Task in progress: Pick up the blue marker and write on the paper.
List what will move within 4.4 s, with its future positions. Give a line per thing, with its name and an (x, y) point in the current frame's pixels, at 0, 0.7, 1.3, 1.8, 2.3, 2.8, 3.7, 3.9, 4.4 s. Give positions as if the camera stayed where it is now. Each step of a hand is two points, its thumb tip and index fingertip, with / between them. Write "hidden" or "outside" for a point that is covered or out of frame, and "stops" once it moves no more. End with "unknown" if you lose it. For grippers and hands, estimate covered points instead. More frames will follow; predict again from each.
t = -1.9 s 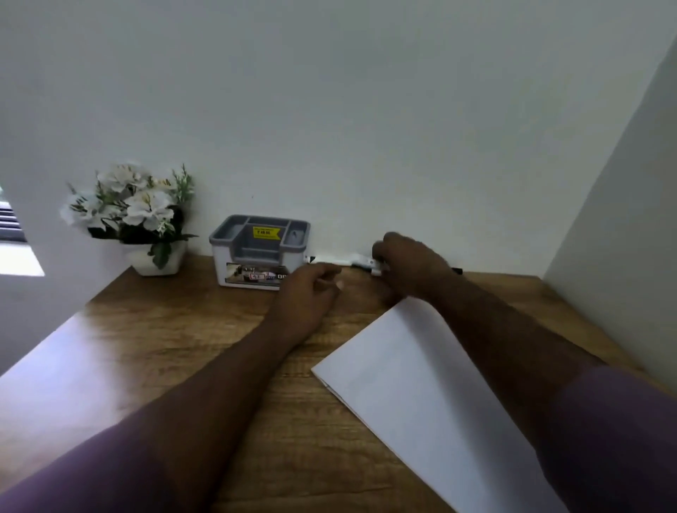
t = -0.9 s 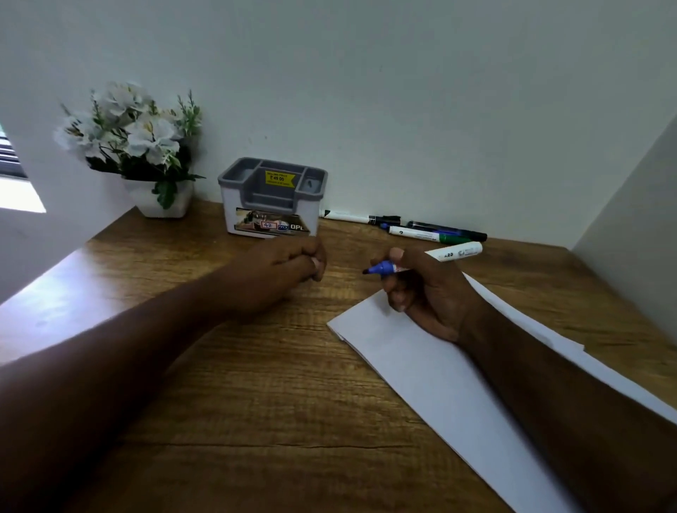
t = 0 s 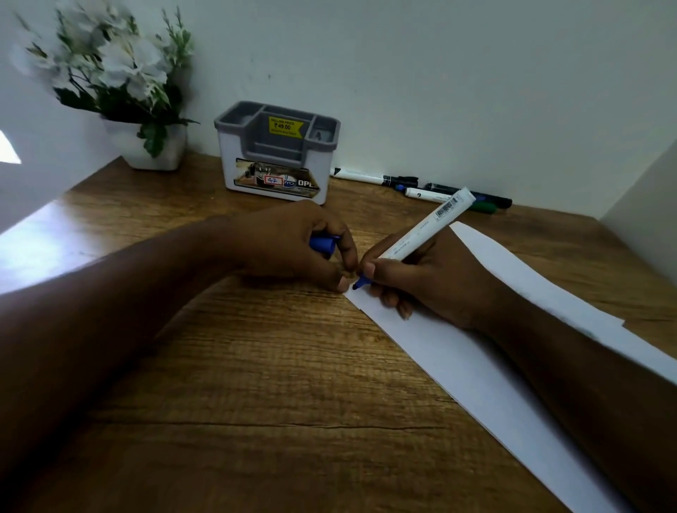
white marker with blue tip: (417, 237) (412, 239) (414, 235) (414, 231) (416, 228) (426, 226) (443, 219) (430, 225) (412, 233)
blue marker cap: (323, 244) (322, 245) (323, 245) (324, 245) (324, 244) (324, 245) (340, 221) (345, 227) (350, 237)
left hand: (350, 285)/(360, 266) (351, 285)/(361, 265) (350, 284)/(364, 263) (350, 285)/(366, 266) (349, 284)/(365, 264) (351, 283)/(366, 263) (365, 233)/(381, 225) (369, 241)/(384, 225) (379, 251)/(386, 209)
right hand: (359, 265)/(361, 272) (359, 271)/(361, 276) (365, 266)/(364, 275) (369, 261)/(371, 267) (371, 258)/(372, 266) (377, 250)/(378, 258) (407, 209)/(388, 211) (390, 219)/(390, 216) (370, 224)/(374, 239)

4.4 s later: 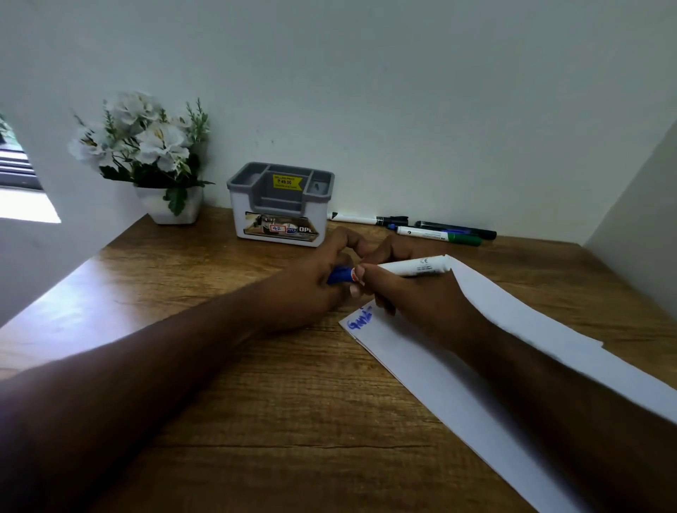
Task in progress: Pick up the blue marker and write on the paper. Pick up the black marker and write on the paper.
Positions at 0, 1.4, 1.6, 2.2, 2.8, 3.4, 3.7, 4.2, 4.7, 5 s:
white marker with blue tip: (396, 269) (311, 184) stops
blue marker cap: (341, 275) (310, 169) stops
white marker with black tip: (362, 219) (362, 219) (360, 214) (422, 166) (435, 246) (438, 248) (428, 250) (428, 255) (432, 243) (423, 243)
black marker cap: (392, 220) (392, 220) (384, 216) (382, 204) (379, 264) (370, 258) (377, 251) (362, 267) (324, 274) (326, 276)
left hand: (367, 286)/(371, 249) (326, 256)/(330, 225) (327, 258)/(332, 228) (351, 239)/(350, 212) (384, 268)/(393, 253) (377, 263)/(378, 251) (382, 254)/(386, 250) (398, 264)/(363, 287) (357, 293)/(358, 288) (363, 301)/(358, 296)
right hand: (357, 264)/(362, 276) (400, 221)/(391, 210) (391, 226)/(381, 215) (391, 195)/(403, 189) (382, 252)/(388, 263) (385, 246)/(390, 254) (402, 224)/(387, 245) (398, 234)/(385, 257) (390, 245)/(393, 237) (384, 257)/(382, 261)

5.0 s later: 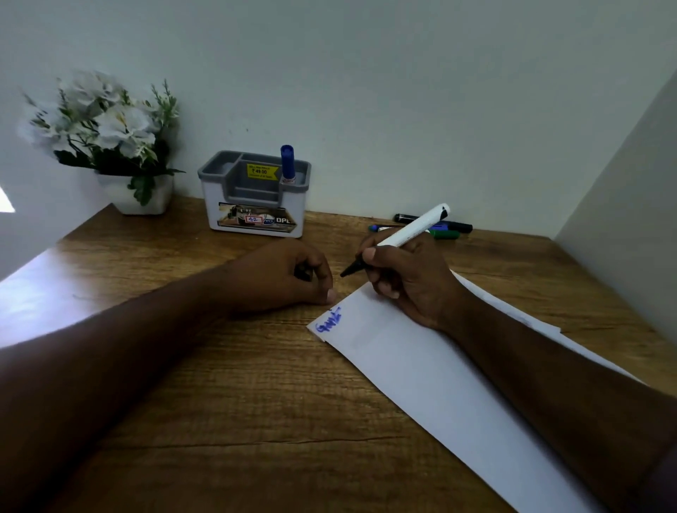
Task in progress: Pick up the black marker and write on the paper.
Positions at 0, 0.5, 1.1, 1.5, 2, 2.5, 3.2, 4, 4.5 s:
white marker with black tip: (400, 237) (388, 251) (380, 256) (382, 254) (398, 256) (399, 265) (398, 258) (398, 249) (393, 252)
right hand: (362, 252)/(360, 255) (353, 272)/(353, 285) (347, 281)/(350, 289) (349, 278)/(357, 289) (357, 275)/(355, 271) (363, 293)/(354, 287) (361, 283)/(360, 288) (362, 273)/(367, 280) (357, 273)/(360, 281)

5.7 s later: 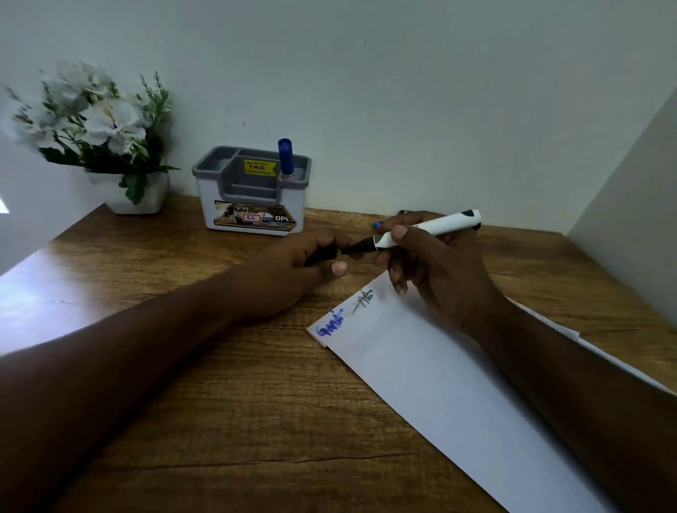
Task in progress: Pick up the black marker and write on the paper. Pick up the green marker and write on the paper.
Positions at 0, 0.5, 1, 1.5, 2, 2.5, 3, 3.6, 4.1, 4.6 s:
white marker with black tip: (415, 232) (384, 246) (319, 192) (209, 127) (210, 167) stops
black marker cap: (322, 255) (325, 264) (305, 145) (199, 84) (208, 159) stops
white marker with green tip: (408, 229) (408, 229) (408, 229) (408, 229) (408, 229) (412, 227) (373, 320) (368, 259) (405, 241) (423, 233)
green marker cap: (451, 234) (451, 234) hidden hidden hidden hidden (413, 353) (372, 314) (344, 247) (309, 237)
left hand: (349, 261)/(369, 244) (351, 277)/(362, 224) (246, 217)/(258, 202) (213, 215)/(234, 205) (232, 217)/(250, 213) (318, 257)/(332, 242) (352, 272)/(353, 247) (307, 191)/(318, 203) (344, 257)/(356, 218) (308, 229)/(320, 241)
right hand: (392, 229)/(380, 233) (347, 246)/(341, 249) (344, 227)/(285, 174) (216, 116)/(173, 44) (266, 137)/(241, 107) (400, 237)/(404, 227) (368, 274)/(364, 273) (353, 272)/(362, 282) (379, 231)/(352, 245) (409, 216)/(383, 228)

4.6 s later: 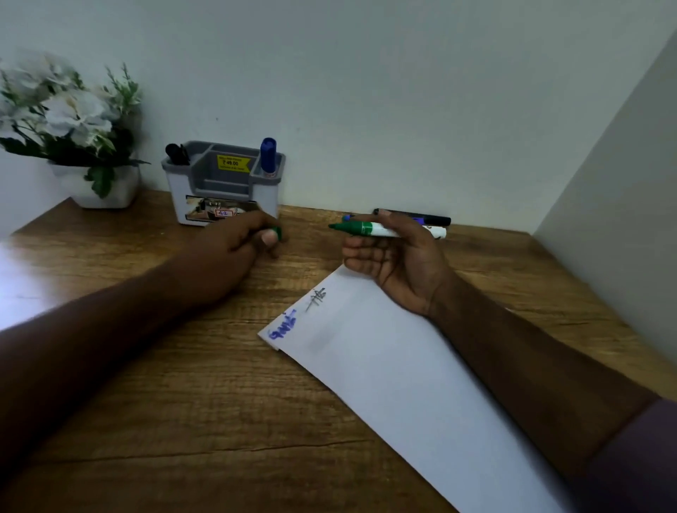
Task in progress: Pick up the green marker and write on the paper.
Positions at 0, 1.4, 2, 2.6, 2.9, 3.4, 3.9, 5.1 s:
white marker with green tip: (389, 230) (367, 238) (365, 235) (370, 232) (370, 229) (374, 224) (368, 229) (372, 233)
green marker cap: (276, 232) (289, 274) (288, 273) (286, 274) (286, 274) (286, 274) (287, 274) (289, 265)
left hand: (276, 224)/(289, 236) (312, 288)/(330, 273) (313, 290)/(332, 274) (314, 288)/(335, 272) (313, 291)/(333, 279) (313, 290)/(332, 281) (311, 291)/(327, 283) (317, 273)/(309, 276)
right hand: (377, 213)/(351, 225) (333, 264)/(332, 268) (336, 263)/(338, 269) (340, 257)/(343, 265) (342, 254)/(345, 262) (343, 250)/(346, 257) (339, 255)/(344, 262) (335, 244)/(331, 239)

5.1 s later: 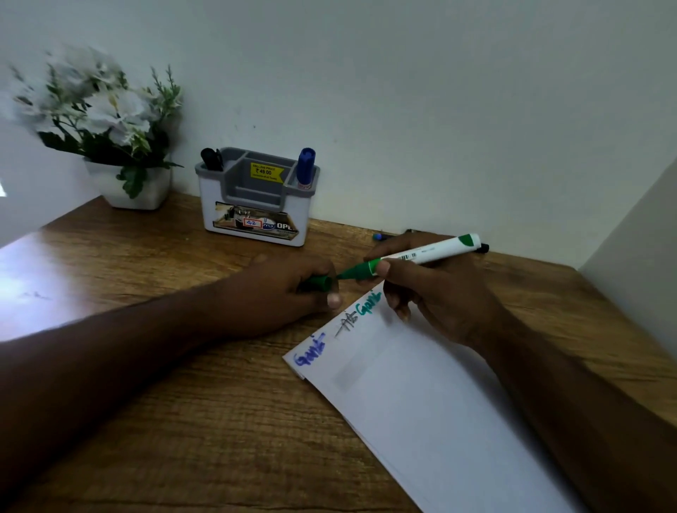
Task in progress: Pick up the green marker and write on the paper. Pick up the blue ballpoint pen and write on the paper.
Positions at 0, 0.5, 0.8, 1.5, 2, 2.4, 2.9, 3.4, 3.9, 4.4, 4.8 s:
white marker with green tip: (413, 257) (385, 279) (370, 278) (263, 149) (256, 155) (255, 187) (260, 195) stops
green marker cap: (316, 283) (324, 281) (318, 281) (308, 68) (231, 109) (233, 162) (234, 173) stops
blue ballpoint pen with dark barrel: (389, 237) (389, 237) (389, 237) (389, 237) (392, 237) (393, 237) (394, 237) (397, 210) (412, 249) (473, 214) (461, 228)
blue ballpoint pen cap: (444, 247) (444, 247) (444, 247) hidden hidden hidden hidden hidden (354, 258) (337, 241) (371, 278)
left hand: (347, 296)/(339, 299) (341, 291)/(345, 287) (332, 287)/(345, 272) (241, 221)/(248, 193) (239, 228)/(242, 211) (241, 228)/(246, 211) (293, 236)/(303, 234) (333, 244)/(325, 241) (354, 261)/(360, 254) (325, 238)/(337, 227) (377, 278)/(377, 280)
right hand: (371, 266)/(366, 260) (339, 287)/(333, 276) (320, 286)/(311, 281) (274, 142)/(249, 84) (249, 138)/(201, 63) (242, 162)/(211, 123) (387, 243)/(376, 227) (397, 220)/(399, 216) (368, 251)/(356, 257) (442, 202)/(437, 212) (425, 229)/(422, 235)

